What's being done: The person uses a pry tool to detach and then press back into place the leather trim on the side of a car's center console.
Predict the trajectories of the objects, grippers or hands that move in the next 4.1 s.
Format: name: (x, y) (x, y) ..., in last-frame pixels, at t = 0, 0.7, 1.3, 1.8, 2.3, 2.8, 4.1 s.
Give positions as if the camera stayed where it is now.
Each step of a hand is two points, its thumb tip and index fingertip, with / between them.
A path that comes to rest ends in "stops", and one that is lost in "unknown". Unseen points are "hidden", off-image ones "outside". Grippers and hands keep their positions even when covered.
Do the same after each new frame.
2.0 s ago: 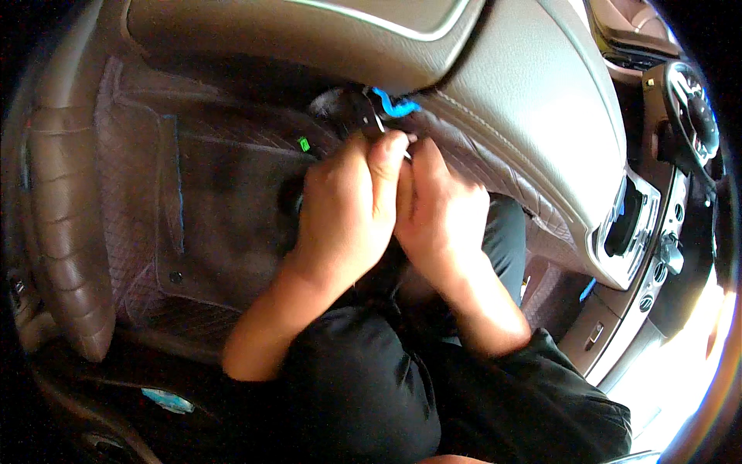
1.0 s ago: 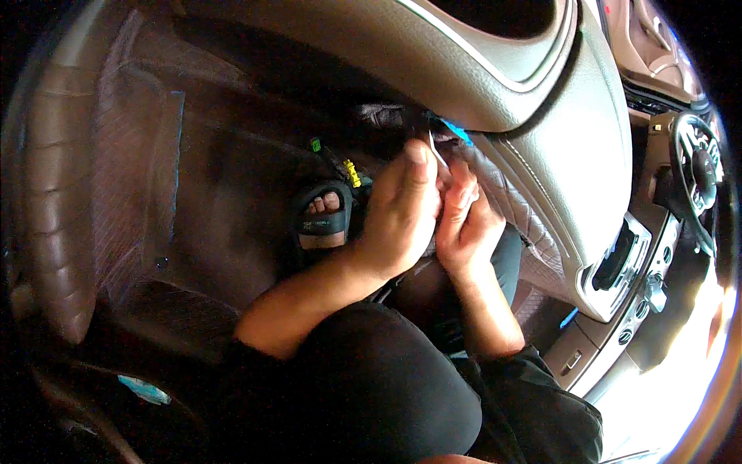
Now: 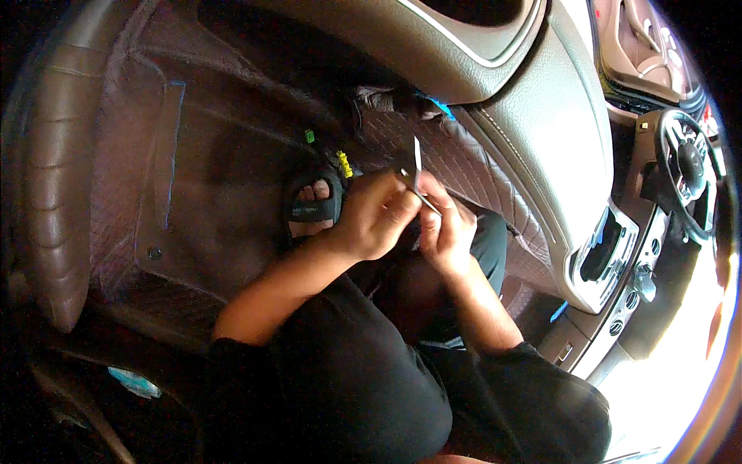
metal pry tool: (425, 201) (406, 170) (411, 137) (444, 225) (422, 235) (421, 214) (417, 227)
left hand: (411, 199)/(427, 192) (382, 135)/(409, 161) (384, 111)/(412, 143) (384, 143)/(375, 106) (402, 172)/(397, 130) (413, 161)/(424, 168) (424, 159)/(434, 165)
right hand: (417, 207)/(430, 210) (407, 203)/(417, 207) (412, 170)/(422, 167) (425, 239)/(425, 234) (409, 249)/(418, 225) (424, 246)/(396, 271) (427, 249)/(385, 281)

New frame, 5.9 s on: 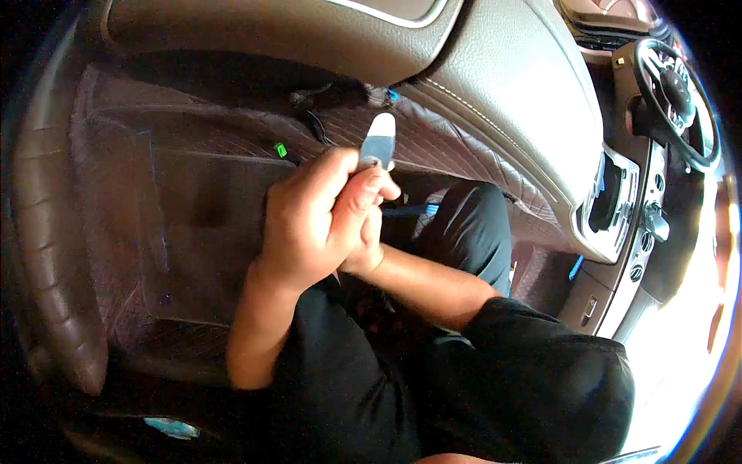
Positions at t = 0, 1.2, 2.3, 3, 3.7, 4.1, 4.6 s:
metal pry tool: (373, 160) (370, 153) (357, 142) (422, 218) (369, 165) (359, 146) (379, 215)
blue tape strip: (393, 96) (393, 96) (393, 96) (306, 74) (386, 131) (369, 133) (342, 156)
left hand: (381, 170)/(374, 172) (377, 168)/(374, 165) (358, 160)/(352, 161) (269, 97)/(252, 103) (381, 176)/(370, 166) (374, 170)/(362, 150) (339, 199)/(333, 166)
right hand: (335, 203)/(316, 183) (334, 203)/(312, 184) (294, 212)/(279, 204) (397, 236)/(387, 235) (344, 208)/(318, 198) (276, 253)/(243, 246) (362, 230)/(341, 234)

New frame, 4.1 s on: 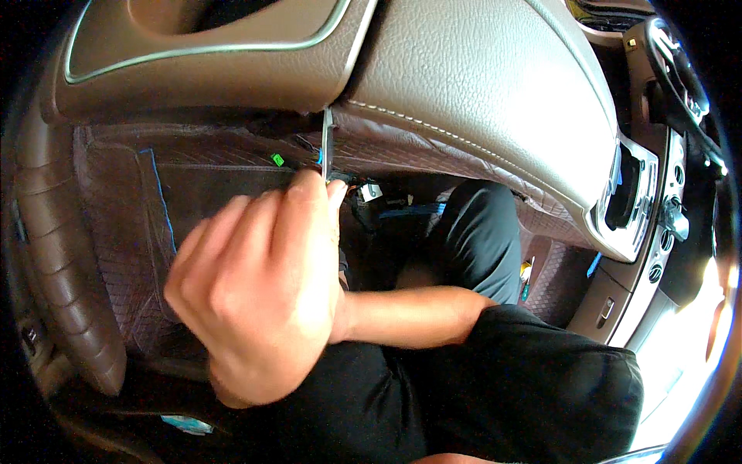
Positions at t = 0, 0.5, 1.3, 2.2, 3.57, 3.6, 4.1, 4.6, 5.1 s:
metal pry tool: (327, 162) (367, 227) (382, 213) (377, 173) (363, 132) (364, 131) (374, 163) (348, 130) (336, 159)
blue tape strip: (320, 157) (304, 179) (232, 175) hidden hidden hidden hidden hidden hidden
left hand: (328, 197)/(310, 179) (304, 225)/(291, 193) (241, 153)/(219, 146) (337, 157)/(359, 154) (339, 146)/(358, 148) (336, 143)/(356, 146) (350, 162)/(362, 162) (318, 143)/(346, 140) (313, 164)/(336, 163)
right hand: (261, 272)/(230, 265) (348, 244)/(330, 246) (364, 256)/(354, 253) (378, 193)/(372, 157) (347, 180)/(333, 155) (346, 178)/(334, 150) (365, 184)/(349, 152) (333, 173)/(314, 152) (332, 193)/(315, 169)

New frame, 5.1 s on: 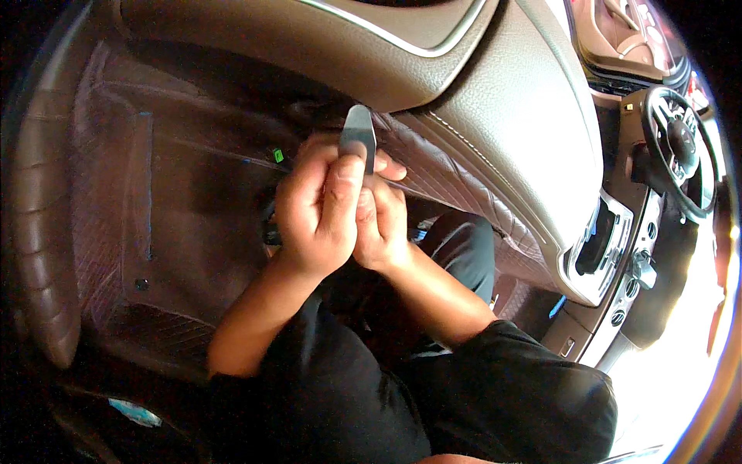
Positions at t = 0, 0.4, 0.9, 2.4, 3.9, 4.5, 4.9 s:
metal pry tool: (364, 165) (387, 207) (423, 259) (346, 204) (343, 253) (346, 229) (320, 227)
brown quilted leather trim: (431, 169) (431, 169) (448, 172) (395, 156) (386, 163) (402, 162) (399, 158)
left hand: (350, 163)/(365, 168) (341, 168)/(358, 159) (409, 139)/(402, 148) (324, 107)/(323, 121) (319, 128)/(310, 119) (333, 131)/(336, 147) (346, 135)/(333, 136)
right hand: (349, 196)/(335, 170) (376, 220)/(378, 213) (402, 262)/(398, 260) (363, 221)/(315, 236) (344, 274)/(334, 279) (362, 228)/(339, 263) (349, 209)/(319, 271)

